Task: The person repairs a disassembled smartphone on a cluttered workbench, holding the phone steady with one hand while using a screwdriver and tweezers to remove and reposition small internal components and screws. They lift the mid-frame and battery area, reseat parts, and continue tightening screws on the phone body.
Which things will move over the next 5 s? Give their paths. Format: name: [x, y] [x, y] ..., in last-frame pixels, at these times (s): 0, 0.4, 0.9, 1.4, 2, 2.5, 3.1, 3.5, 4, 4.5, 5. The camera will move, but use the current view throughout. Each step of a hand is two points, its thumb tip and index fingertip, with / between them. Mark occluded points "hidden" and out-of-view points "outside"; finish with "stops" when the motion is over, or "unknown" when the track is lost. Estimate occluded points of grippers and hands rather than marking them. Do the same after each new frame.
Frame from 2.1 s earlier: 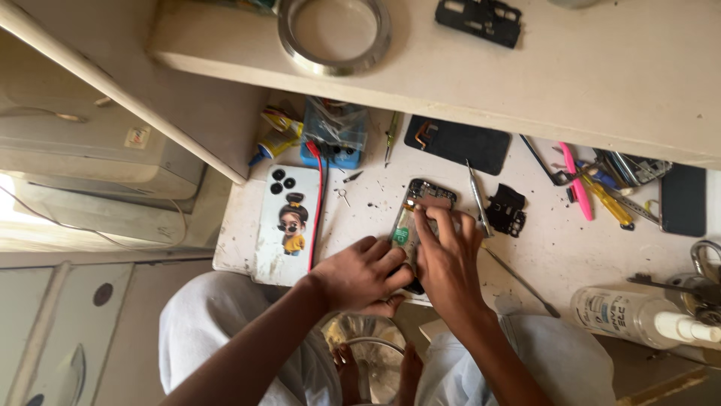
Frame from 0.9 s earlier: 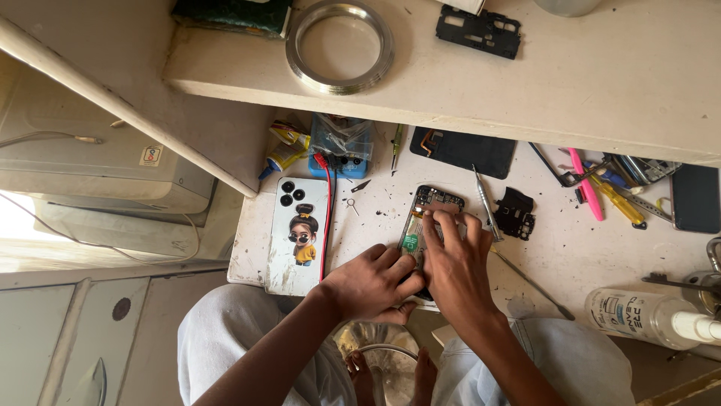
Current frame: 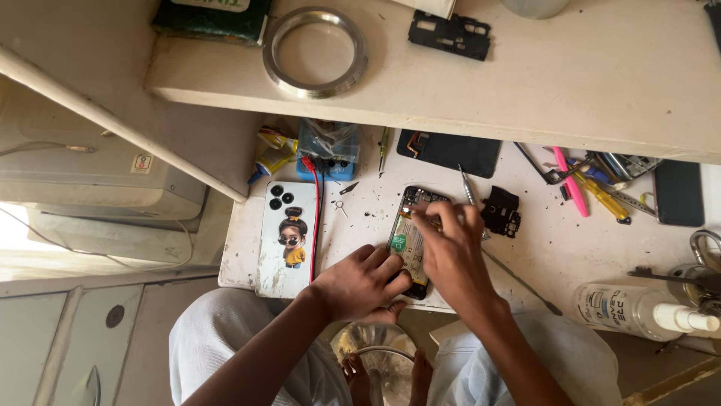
right hand: [430, 239]/[414, 214] [421, 246]/[412, 217] [424, 238]/[417, 219] [421, 244]/[406, 214] [412, 249]/[405, 216] [426, 241]/[410, 215] [412, 250]/[403, 222] [449, 238]/[438, 222] [438, 249]/[428, 226] stops

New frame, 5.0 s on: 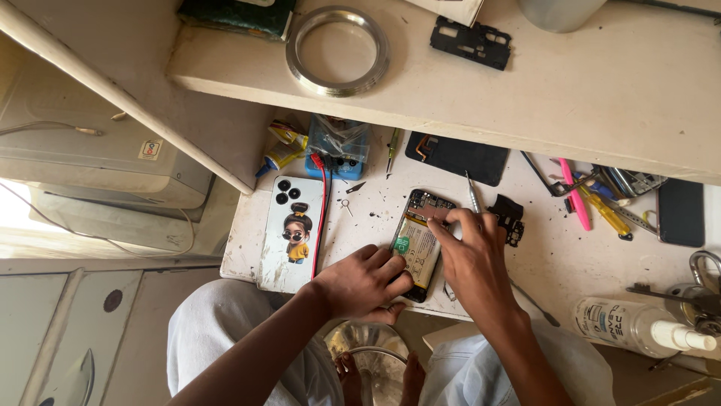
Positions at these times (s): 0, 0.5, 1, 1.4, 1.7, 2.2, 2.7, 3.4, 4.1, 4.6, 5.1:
right hand: [443, 246]/[431, 222] [448, 248]/[430, 218] [443, 245]/[434, 220] [435, 249]/[431, 220] [437, 248]/[429, 218] [444, 237]/[429, 213] [440, 217]/[442, 210] [430, 222]/[435, 217] [432, 217]/[433, 209] [424, 222]/[427, 215] [429, 220]/[434, 215]

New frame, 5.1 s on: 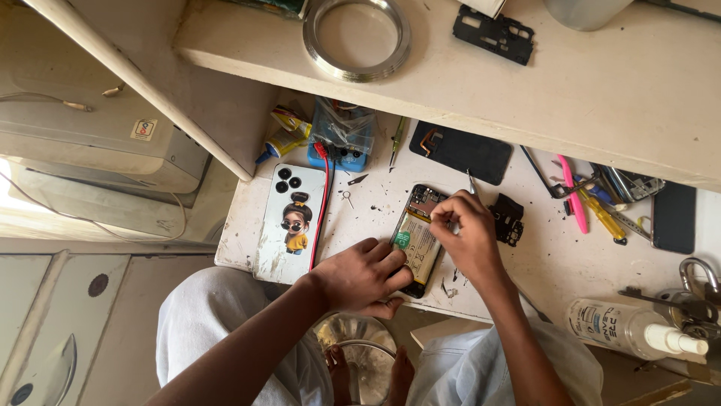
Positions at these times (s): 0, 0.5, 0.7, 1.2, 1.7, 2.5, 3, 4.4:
left hand: [398, 300]/[393, 274] [410, 245]/[403, 227] [436, 245]/[432, 225] [438, 245]/[437, 229] [426, 245]/[424, 232] [406, 253]/[399, 230] [411, 253]/[400, 226] [413, 252]/[401, 224]
right hand: [433, 221]/[439, 217] [450, 221]/[448, 225] [447, 226]/[441, 227] [449, 223]/[437, 223] [434, 237]/[427, 231] [437, 228]/[447, 223] stops

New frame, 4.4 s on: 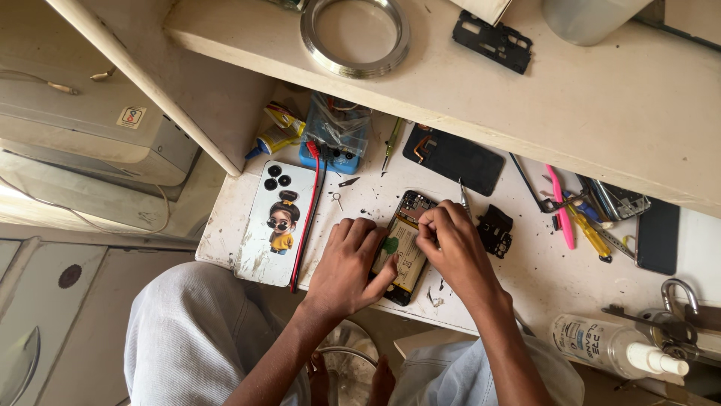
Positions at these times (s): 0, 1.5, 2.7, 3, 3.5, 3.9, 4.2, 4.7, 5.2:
silver precision tool: [464, 198] [464, 198] [464, 198] [464, 198] [464, 198] [464, 198] [464, 198] [464, 198] [485, 216]
left hand: [394, 260]/[385, 230] [396, 260]/[384, 229] [396, 259]/[384, 228] [396, 260]/[384, 228] [396, 260]/[385, 228] [396, 259]/[384, 227] [395, 259]/[384, 228] [395, 261]/[388, 227] [421, 266]/[410, 224]
right hand: [422, 233]/[428, 227] [417, 228]/[427, 223] [423, 230]/[430, 223] [424, 228]/[424, 221] [431, 243]/[420, 224] [433, 246]/[420, 225] [433, 246]/[423, 229] [508, 230]/[519, 226] [485, 225]/[496, 224]

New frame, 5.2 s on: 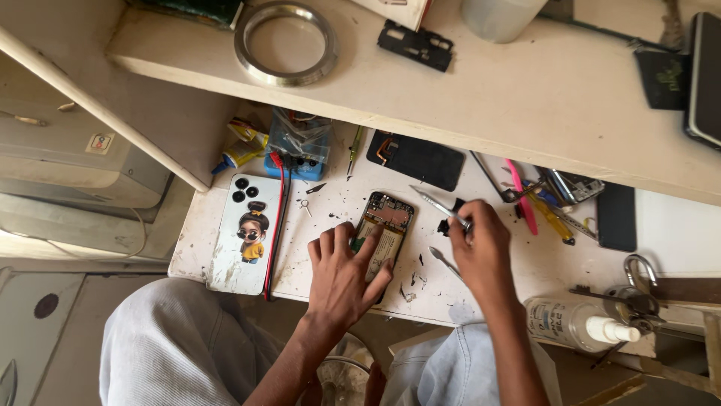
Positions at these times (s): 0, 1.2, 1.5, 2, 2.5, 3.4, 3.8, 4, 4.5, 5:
silver precision tool: [442, 209] [401, 203] [397, 206] [400, 203] [396, 204] hidden hidden hidden hidden hidden
right hand: [451, 220]/[461, 218] [420, 209]/[416, 192] [416, 213]/[413, 191] [420, 212]/[418, 194] [418, 212]/[414, 196] [391, 203]/[411, 199] [392, 213]/[407, 206] [397, 210]/[396, 205] [392, 201]/[415, 203] [398, 210]/[408, 206]

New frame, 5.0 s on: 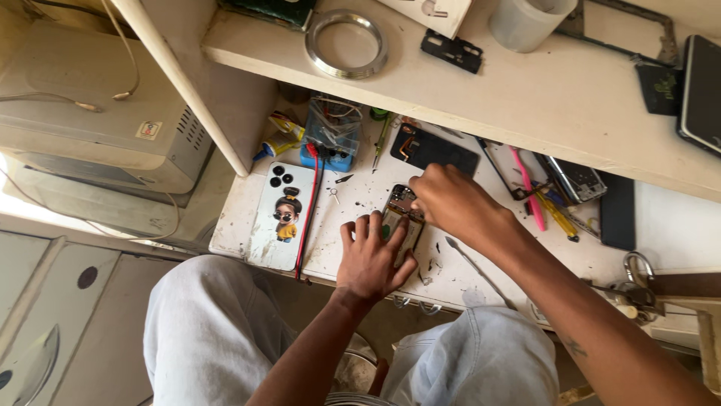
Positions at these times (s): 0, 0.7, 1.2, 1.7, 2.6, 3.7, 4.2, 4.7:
silver precision tool: hidden hidden hidden hidden [428, 190] [434, 210] [464, 204] [481, 208]
opened smartphone with exposed battery: [401, 228] [403, 226] [401, 228] [402, 228] [401, 229] [400, 230] [396, 233] [388, 236]
left hand: [411, 256]/[402, 216] [411, 255]/[402, 216] [411, 255]/[402, 216] [412, 255]/[402, 215] [410, 254]/[397, 214] [410, 255]/[397, 214] [392, 237]/[386, 213] [382, 235]/[377, 229]
right hand: [417, 204]/[427, 200] [416, 194]/[439, 199] [415, 208]/[417, 200] [428, 193]/[433, 197] [422, 192]/[430, 180] [435, 210]/[440, 205] [472, 211]/[472, 208] [492, 213]/[487, 210]

